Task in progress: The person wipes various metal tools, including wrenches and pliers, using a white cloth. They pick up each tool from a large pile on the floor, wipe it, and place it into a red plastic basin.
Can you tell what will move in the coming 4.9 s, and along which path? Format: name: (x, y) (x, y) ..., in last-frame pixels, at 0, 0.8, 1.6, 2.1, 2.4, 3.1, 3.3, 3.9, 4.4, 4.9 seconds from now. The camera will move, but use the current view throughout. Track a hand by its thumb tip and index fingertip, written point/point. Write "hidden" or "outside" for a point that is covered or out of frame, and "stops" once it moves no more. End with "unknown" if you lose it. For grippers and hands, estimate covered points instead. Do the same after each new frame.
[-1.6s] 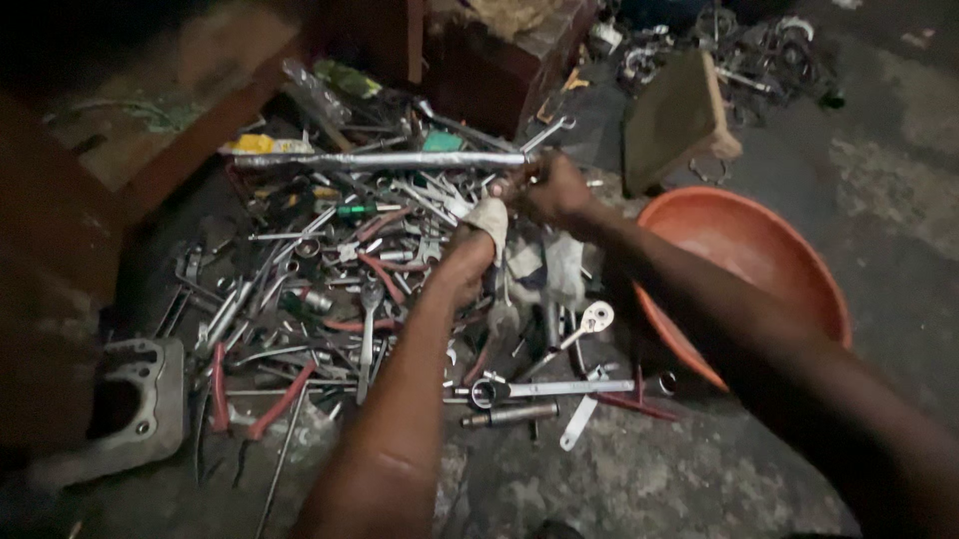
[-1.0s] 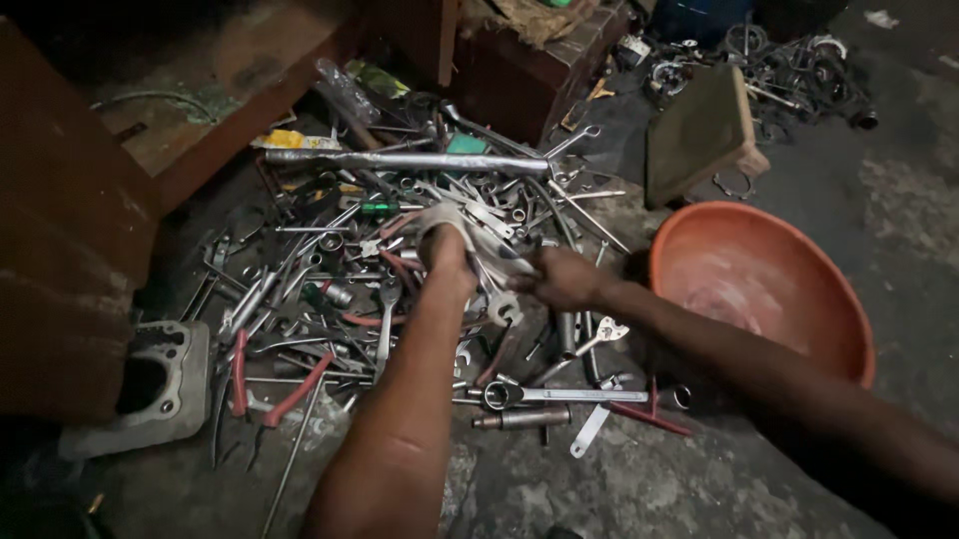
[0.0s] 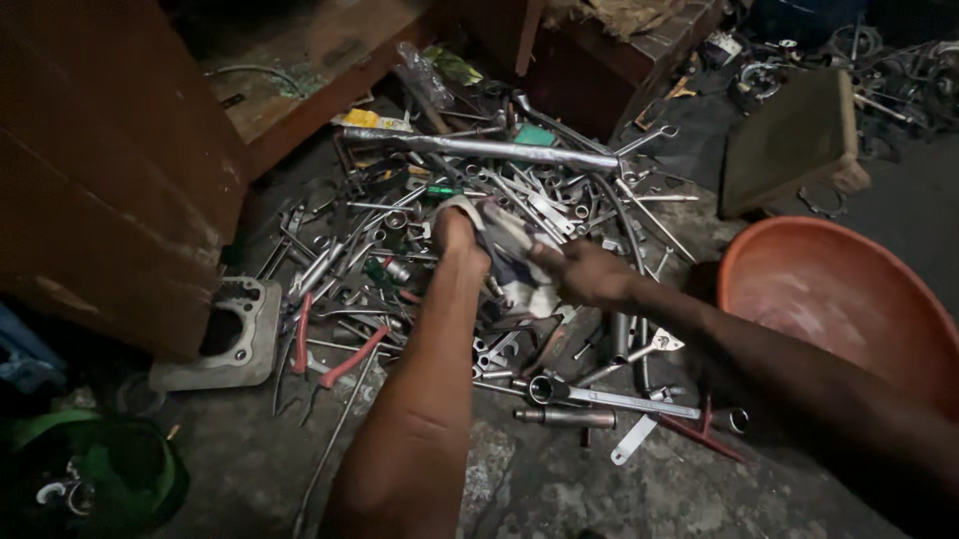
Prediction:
white cloth with dark blue patch: (503, 266) (492, 247) (482, 253) (529, 232) (516, 240) (511, 225) (523, 236) (545, 232) (566, 268) (564, 259)
double open-ended steel wrench: (512, 234) (536, 248) (508, 284) (549, 240) (540, 245) (544, 248) (552, 233) (563, 200) (568, 213) (544, 249)
left hand: (451, 195)/(471, 192) (467, 207)/(478, 196) (456, 220)/(450, 229) (510, 205)/(522, 201) (491, 201)/(505, 201) (481, 199)/(500, 193) (504, 218)/(524, 210) (513, 190)/(518, 189) (563, 229)/(546, 235) (553, 244)/(530, 263)
right hand: (532, 248)/(560, 291) (555, 275)/(582, 299) (517, 289)/(526, 287) (532, 244)/(541, 227) (531, 246)/(544, 242) (526, 254)/(532, 239) (538, 232)/(551, 258) (557, 200)/(577, 241) (569, 229)/(596, 252) (548, 254)/(587, 263)

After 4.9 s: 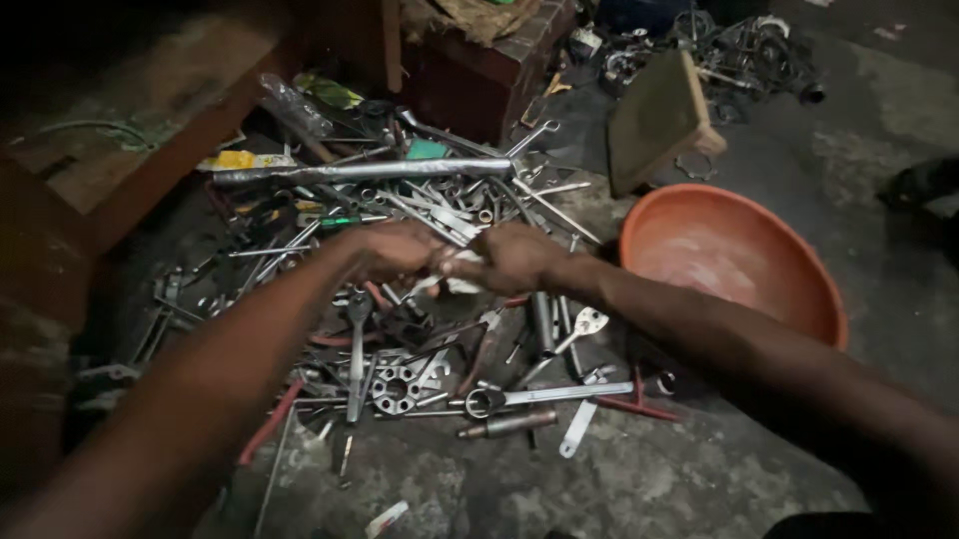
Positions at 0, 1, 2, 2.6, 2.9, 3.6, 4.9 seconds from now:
white cloth with dark blue patch: (465, 273) (468, 227) (451, 245) (459, 241) (476, 215) (451, 270) (454, 293)
double open-ended steel wrench: (444, 266) (444, 247) (415, 255) (406, 250) (399, 233) (413, 242) (414, 229)
left hand: (452, 259)/(434, 282) (453, 247)/(448, 275) (425, 272)/(406, 276) (427, 255)/(391, 274) (419, 234)/(382, 257) (425, 242)/(391, 254) (414, 247)/(397, 233)
right hand: (446, 271)/(490, 271) (476, 211)/(486, 207) (504, 258)/(464, 243) (454, 226)/(461, 210) (475, 190)/(469, 193) (451, 226)/(463, 237) (472, 219)/(461, 229)

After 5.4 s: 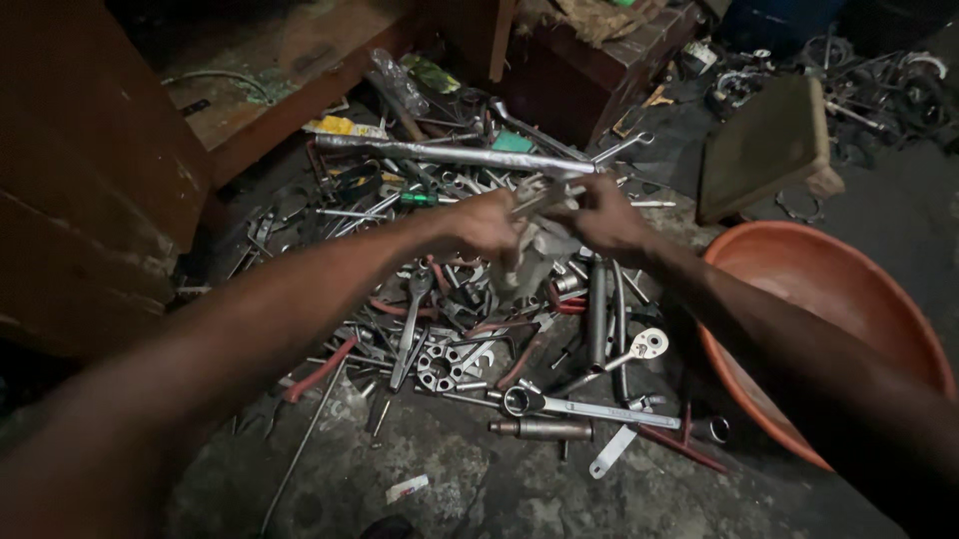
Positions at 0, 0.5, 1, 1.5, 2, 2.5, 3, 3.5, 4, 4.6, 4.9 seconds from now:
white cloth with dark blue patch: (536, 252) (535, 255) (526, 267) (457, 265) (461, 272) (452, 276) (412, 240) (433, 250) (500, 260) (487, 272) (474, 254)
double open-ended steel wrench: (532, 204) (507, 238) (530, 232) (719, 281) (756, 343) stops
steel combination wrench with ring end: hidden hidden hidden hidden hidden hidden hidden (517, 251) (496, 277) (499, 303) (480, 292)
left hand: (513, 262)/(516, 243) (524, 192)/(540, 234) (530, 204)/(533, 238) (461, 246)/(465, 216) (475, 248)/(466, 238) (463, 218)/(462, 227) (413, 191)/(418, 196) (421, 185)/(423, 197) (490, 230)/(506, 241) (494, 228)/(499, 236) (474, 203)/(480, 218)
right hand: (544, 209)/(539, 200) (535, 244)/(531, 245) (520, 265)/(520, 234) (711, 307)/(718, 294) (641, 322)/(641, 312) (516, 307)/(508, 295) (500, 295)/(493, 282) (555, 205)/(546, 211) (528, 240)/(518, 245) (520, 243)/(516, 246) (485, 276)/(486, 287)

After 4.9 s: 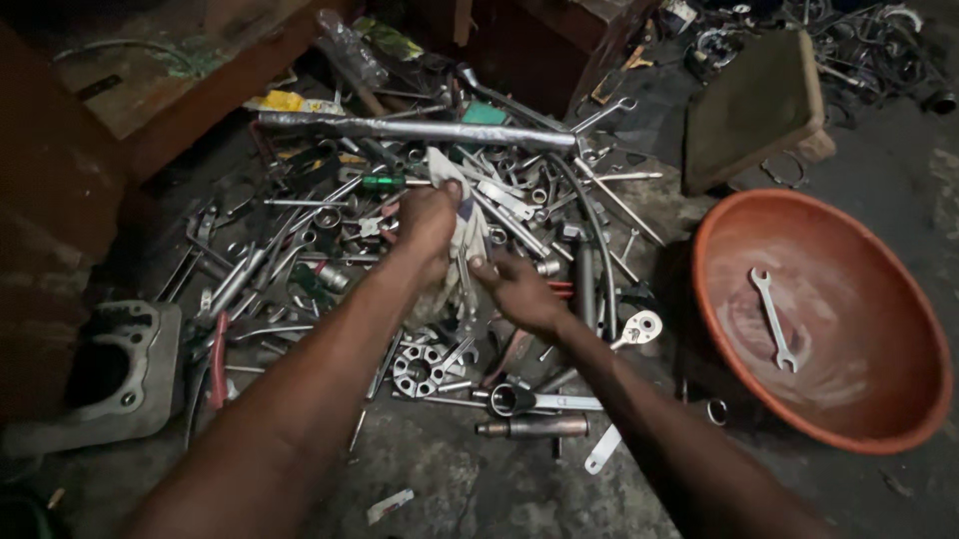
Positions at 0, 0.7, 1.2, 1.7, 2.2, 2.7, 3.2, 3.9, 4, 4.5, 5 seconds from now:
white cloth with dark blue patch: (458, 240) (449, 260) (470, 288) (480, 296) (476, 265) (480, 265) (481, 264) (533, 297) (504, 279) (547, 276) (513, 291)
steel combination wrench with ring end: (468, 281) (463, 259) (464, 230) (454, 247) (468, 248) (457, 223) (476, 239) (474, 268) (482, 271) (456, 254) (475, 260)
left hand: (455, 183)/(462, 199) (419, 185)/(440, 194) (482, 267)/(478, 279) (421, 206)/(446, 223) (467, 221)/(487, 241) (438, 189)/(471, 201) (471, 212)/(502, 222) (446, 246)/(428, 269) (482, 273)/(477, 257) (464, 256)/(441, 278) (472, 250)/(469, 279)
right hand: (473, 264)/(474, 275) (472, 277)/(482, 282) (491, 280)/(488, 277) (484, 274)/(477, 283) (468, 247)/(480, 265) (486, 243)/(495, 269) (486, 250)/(488, 266) (521, 285)/(524, 274) (510, 279)/(511, 275) (570, 233)/(555, 243) (535, 268)/(529, 257)

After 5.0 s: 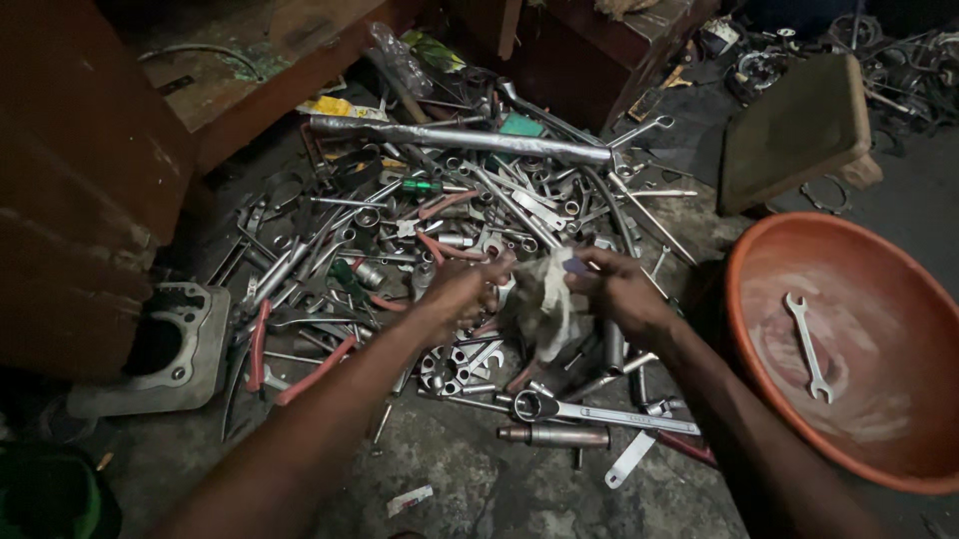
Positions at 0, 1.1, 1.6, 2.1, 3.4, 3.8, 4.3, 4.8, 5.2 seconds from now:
white cloth with dark blue patch: (545, 302) (525, 312) (530, 328) (530, 329) (521, 334) (525, 327) (510, 325) (511, 308) (530, 327)
steel combination wrench with ring end: (509, 269) (507, 282) (510, 280) (508, 280) (507, 279) (510, 282) (522, 281) (526, 265) (442, 242)
left hand: (507, 259)/(502, 288) (523, 315)/(502, 272) (532, 314)/(538, 279) (534, 310)/(541, 294) (531, 305)/(564, 261) (520, 327)/(549, 285) (516, 285)/(521, 294) (515, 271)/(518, 280) (444, 206)/(473, 200)
right hand: (569, 281)/(562, 270) (554, 268)/(548, 263) (530, 262)/(520, 255) (526, 267)/(520, 261) (535, 278)/(525, 268) (541, 275)/(527, 260) (550, 267)/(545, 269) (547, 286)/(546, 264) (581, 322)/(575, 306)

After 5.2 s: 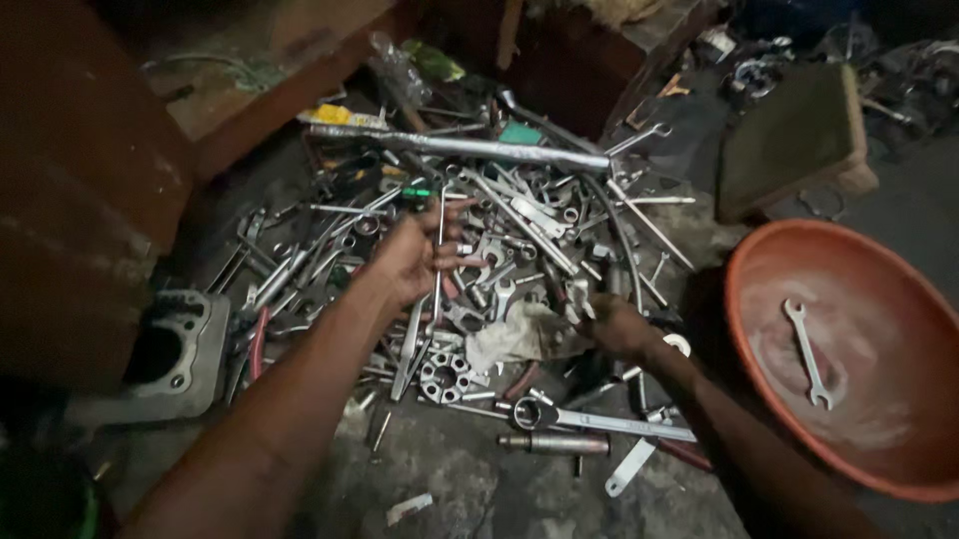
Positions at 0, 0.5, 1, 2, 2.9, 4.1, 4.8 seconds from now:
white cloth with dark blue patch: (527, 332) (510, 344) (508, 343) (496, 330) (493, 329) (504, 319) (520, 338)
steel combination wrench with ring end: (441, 247) (459, 274) (474, 276) (476, 278) (481, 288) (503, 270) (546, 264)
left hand: (443, 211)/(472, 206) (456, 213)/(470, 198) (437, 217)/(452, 214) (417, 218)/(448, 230) (419, 221)/(451, 231) (458, 222)/(472, 202) (521, 228)/(563, 248)
right hand: (579, 328)/(573, 312) (524, 318)/(519, 308) (496, 305)/(493, 298) (501, 293)/(495, 295) (507, 304)/(496, 294) (494, 287)/(515, 259) (523, 276)/(513, 278)

